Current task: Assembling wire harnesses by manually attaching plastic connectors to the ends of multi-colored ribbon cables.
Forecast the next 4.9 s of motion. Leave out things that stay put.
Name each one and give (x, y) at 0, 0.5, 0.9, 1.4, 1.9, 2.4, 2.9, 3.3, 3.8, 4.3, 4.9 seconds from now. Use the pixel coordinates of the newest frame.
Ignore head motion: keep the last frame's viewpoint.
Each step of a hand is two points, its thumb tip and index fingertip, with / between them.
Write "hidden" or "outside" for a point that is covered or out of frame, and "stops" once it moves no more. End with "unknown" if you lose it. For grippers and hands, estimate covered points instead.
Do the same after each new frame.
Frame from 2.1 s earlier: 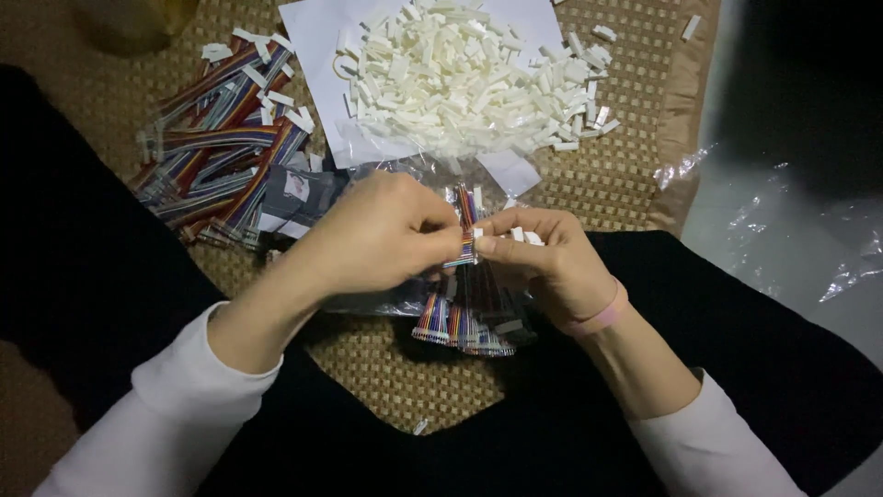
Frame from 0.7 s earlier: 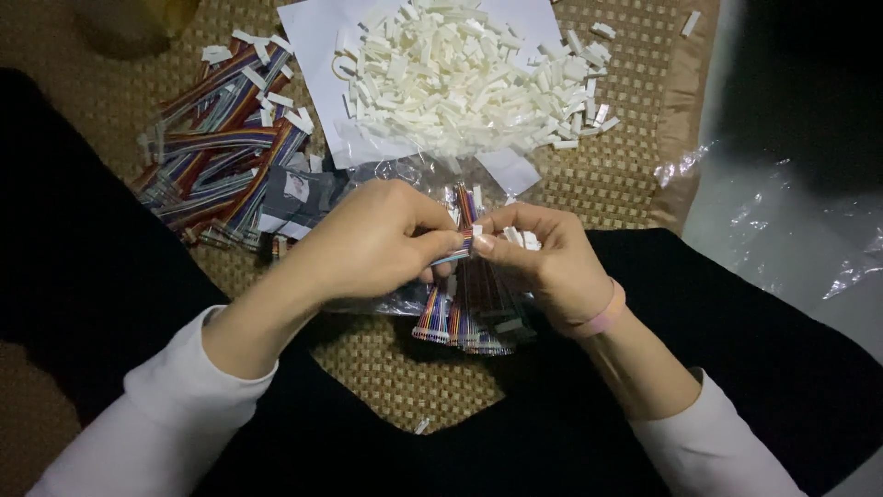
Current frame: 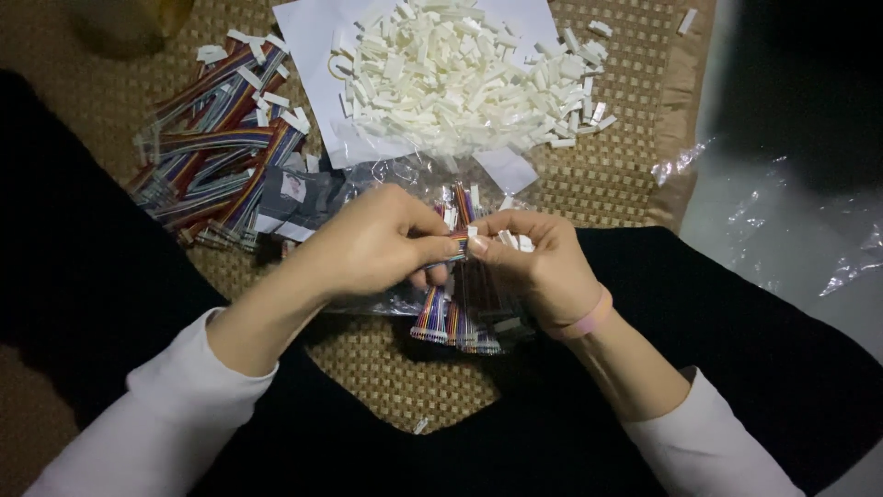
multi-colored ribbon cable: (384, 253) (384, 252) (381, 258) (385, 261) (355, 208) (246, 149) stops
multi-colored ribbon cable: hidden hidden hidden hidden hidden (446, 279) (446, 207) (418, 174) (396, 202) (413, 305) (417, 306)
handful of white plastic connectors: (515, 242) (518, 241) (514, 244) (516, 243) (524, 232) (512, 249) (500, 264) (491, 276) (491, 277) hidden hidden
white plastic connector: (472, 237) (475, 233) (467, 238) (468, 240) (432, 184) (288, 101) stops
left hand: (446, 250)/(452, 263) (448, 256)/(442, 263) (446, 250)/(447, 262) (443, 232)/(437, 245) (405, 185)/(406, 194) (440, 328)/(417, 353) (427, 270)/(417, 280) (461, 269)/(446, 295) (395, 176)/(417, 185) (454, 269)/(460, 279) (458, 265)/(471, 277)
right hand: (464, 248)/(468, 246) (466, 245)/(472, 239) (466, 246)/(470, 245) (468, 247)/(471, 245) (476, 214)/(472, 229) (511, 211)/(497, 212) (455, 280)/(441, 284) (457, 288)/(443, 285) (454, 288)/(441, 295) (483, 239)/(457, 244) (475, 238)/(463, 252)

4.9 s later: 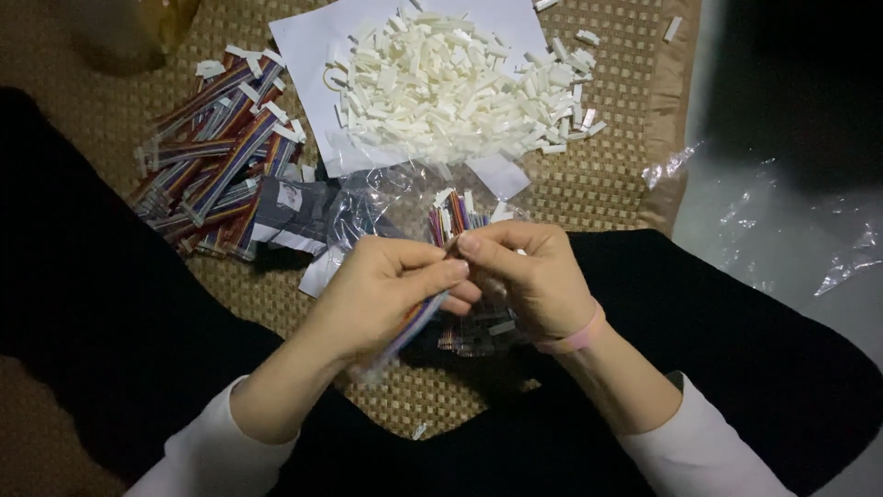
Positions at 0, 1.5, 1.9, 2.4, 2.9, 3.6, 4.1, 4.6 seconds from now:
multi-colored ribbon cable: (414, 315) (383, 314) (365, 315) (361, 313) (360, 312) (356, 300) (354, 301) (360, 307)
handful of white plastic connectors: hidden (471, 288) (490, 297) (493, 292) (500, 280) (497, 270) stops
white plastic connector: hidden (446, 259) (454, 271) (454, 274) (450, 275) stops
left hand: (456, 273)/(469, 284) (432, 282)/(440, 276) (430, 294)/(431, 301) (436, 294)/(434, 305) (433, 293)/(430, 302) (433, 297)/(428, 304) (436, 286)/(427, 302) (422, 288)/(425, 307)
right hand: (472, 245)/(461, 259) (461, 259)/(447, 254) (471, 270)/(458, 263) (471, 278)/(459, 269) (466, 276)/(455, 269) (460, 285)/(459, 276) (450, 281)/(452, 271) (443, 286)/(447, 270)

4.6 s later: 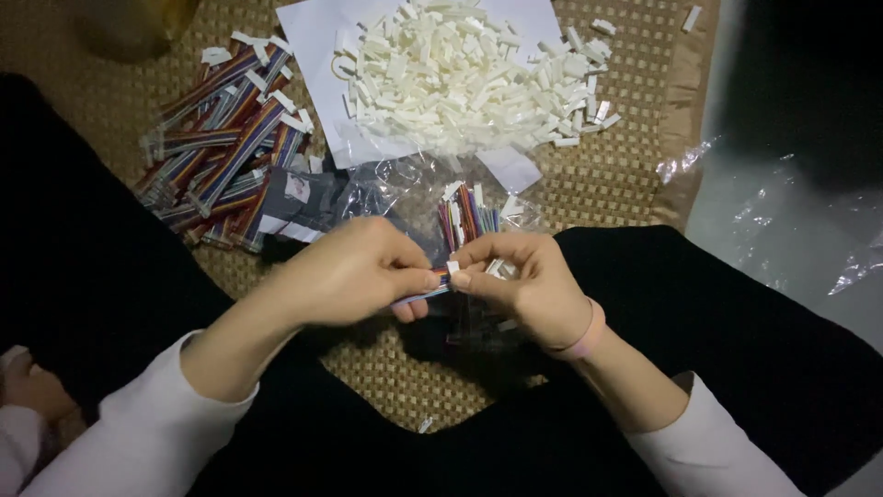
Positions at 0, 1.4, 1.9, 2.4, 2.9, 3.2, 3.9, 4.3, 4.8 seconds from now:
multi-colored ribbon cable: (366, 301) (237, 169) stops
multi-colored ribbon cable: hidden hidden (477, 264) (491, 183) (446, 172) (440, 198) (417, 316) (428, 320) (430, 314)
handful of white plastic connectors: (501, 269) hidden hidden (535, 298) (514, 274) (505, 283) (533, 249) stops
white plastic connector: (454, 272) hidden (284, 126) stops
left hand: (428, 283)/(430, 302) (361, 203)/(343, 143) (492, 305)/(480, 292) (467, 277)/(478, 259) (474, 256)/(473, 279) (478, 245)/(456, 283) (475, 269)/(473, 282) (470, 272)/(478, 283) (484, 268)/(482, 274)
right hand: (448, 281)/(453, 264) (569, 156)/(536, 177) (535, 186)/(517, 195) (507, 268)/(501, 297) (468, 287)/(469, 283) (460, 303)/(476, 312) (487, 242)/(479, 267) (491, 234)/(466, 252) (485, 225)/(484, 248)

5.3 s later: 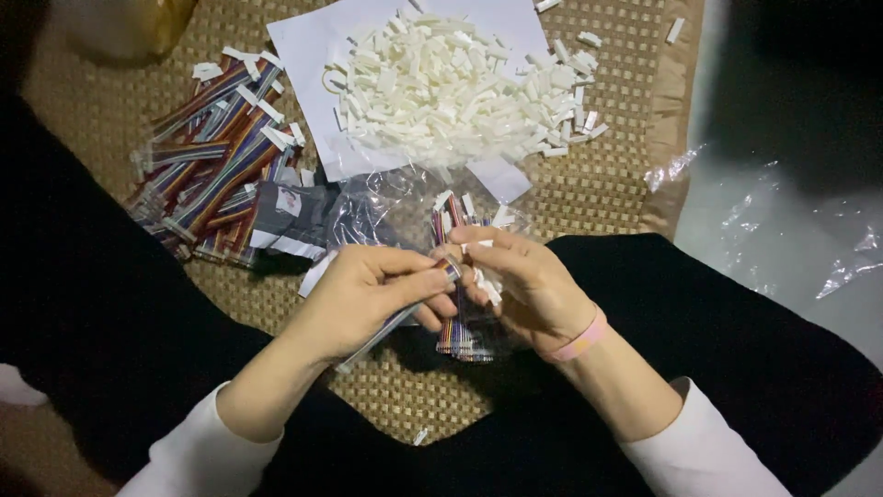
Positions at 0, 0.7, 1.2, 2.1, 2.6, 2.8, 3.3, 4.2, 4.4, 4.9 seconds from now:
multi-colored ribbon cable: (397, 318) (392, 321) (373, 327) (366, 325) (363, 323) (361, 320) (360, 316) (218, 165) (201, 141) (201, 141)
handful of white plastic connectors: (487, 286) (498, 286) (503, 285) (504, 272) (499, 274) (496, 272) (493, 283) hidden hidden hidden
white plastic connector: (472, 247) (464, 279) (465, 283) (458, 279) (453, 277) (452, 275) (450, 284) (294, 125) (250, 80) (250, 80)
left hand: (440, 278)/(450, 282) (444, 297)/(458, 293) (440, 303)/(451, 308) (442, 300)/(440, 307) (440, 295)/(437, 304) (444, 293)/(440, 302) (427, 297)/(428, 319) (313, 174)/(321, 192) (411, 242)/(384, 196) (417, 277)/(432, 257)
right hand: (473, 245)/(451, 233) (462, 288)/(448, 283) (479, 286)/(457, 265) (466, 290)/(455, 269) (455, 284)/(451, 269) (452, 286)/(451, 270) (447, 291)/(446, 276) (508, 216)/(493, 212) (540, 182)/(518, 194) (490, 269)/(481, 327)

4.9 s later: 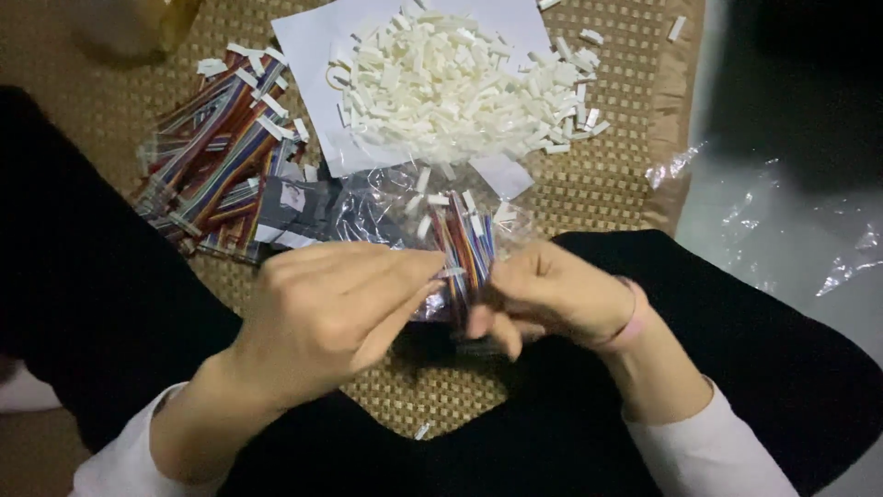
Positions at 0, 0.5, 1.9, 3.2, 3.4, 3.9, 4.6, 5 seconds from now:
multi-colored ribbon cable: (453, 269) (422, 197) (400, 322) (381, 321) (387, 326) (362, 325) (356, 322) (356, 320)
handful of white plastic connectors: hidden (497, 300) hidden (481, 275) (481, 273) (494, 282) stops
left hand: (417, 280)/(434, 260) (442, 304)/(468, 300) (444, 278)/(457, 284) (430, 282)/(439, 291) (439, 288)/(450, 298) (425, 311)/(429, 326) stops
right hand: (492, 272)/(482, 330) (454, 308)/(457, 334) (480, 240)/(468, 281) (450, 299)/(438, 260) (456, 287)/(442, 263) (472, 298)/(466, 288) (468, 297)/(451, 295) (470, 295)/(451, 286)

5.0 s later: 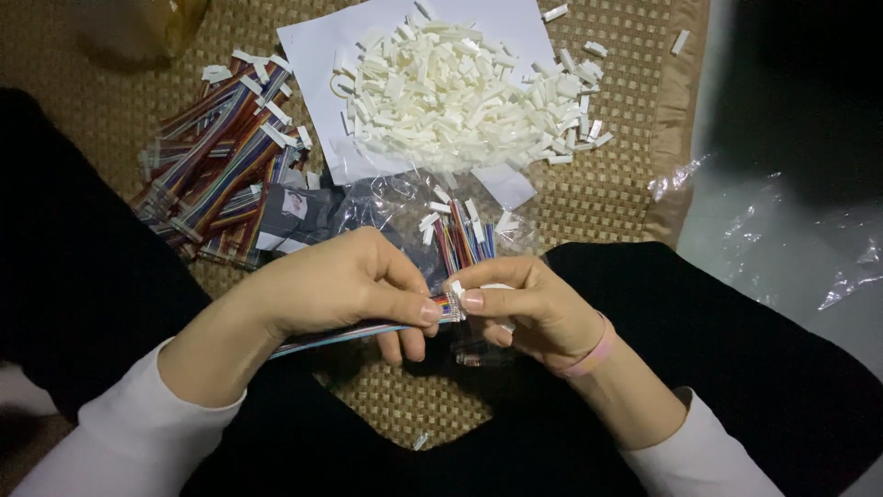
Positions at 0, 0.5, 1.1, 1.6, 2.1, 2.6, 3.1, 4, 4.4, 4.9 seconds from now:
multi-colored ribbon cable: (359, 327) (359, 325) (358, 313) (357, 312) (358, 312) (367, 310) (355, 299) stops
left hand: (430, 317)/(427, 336) (429, 313)/(424, 332) (425, 313)/(418, 329) (435, 303)/(426, 327) (429, 299)/(410, 334) (425, 285)/(414, 297) (434, 283)/(415, 285) (435, 279)/(422, 287) (424, 295)/(411, 309) (428, 294)/(408, 308)
right hand: (473, 304)/(454, 294) (474, 304)/(456, 287) (463, 299)/(456, 293) (457, 297)/(450, 289) (456, 305)/(448, 296) (461, 296)/(453, 287) (463, 292)/(453, 285) (464, 288)/(456, 283) (458, 300)/(451, 292) (461, 295)/(453, 287)

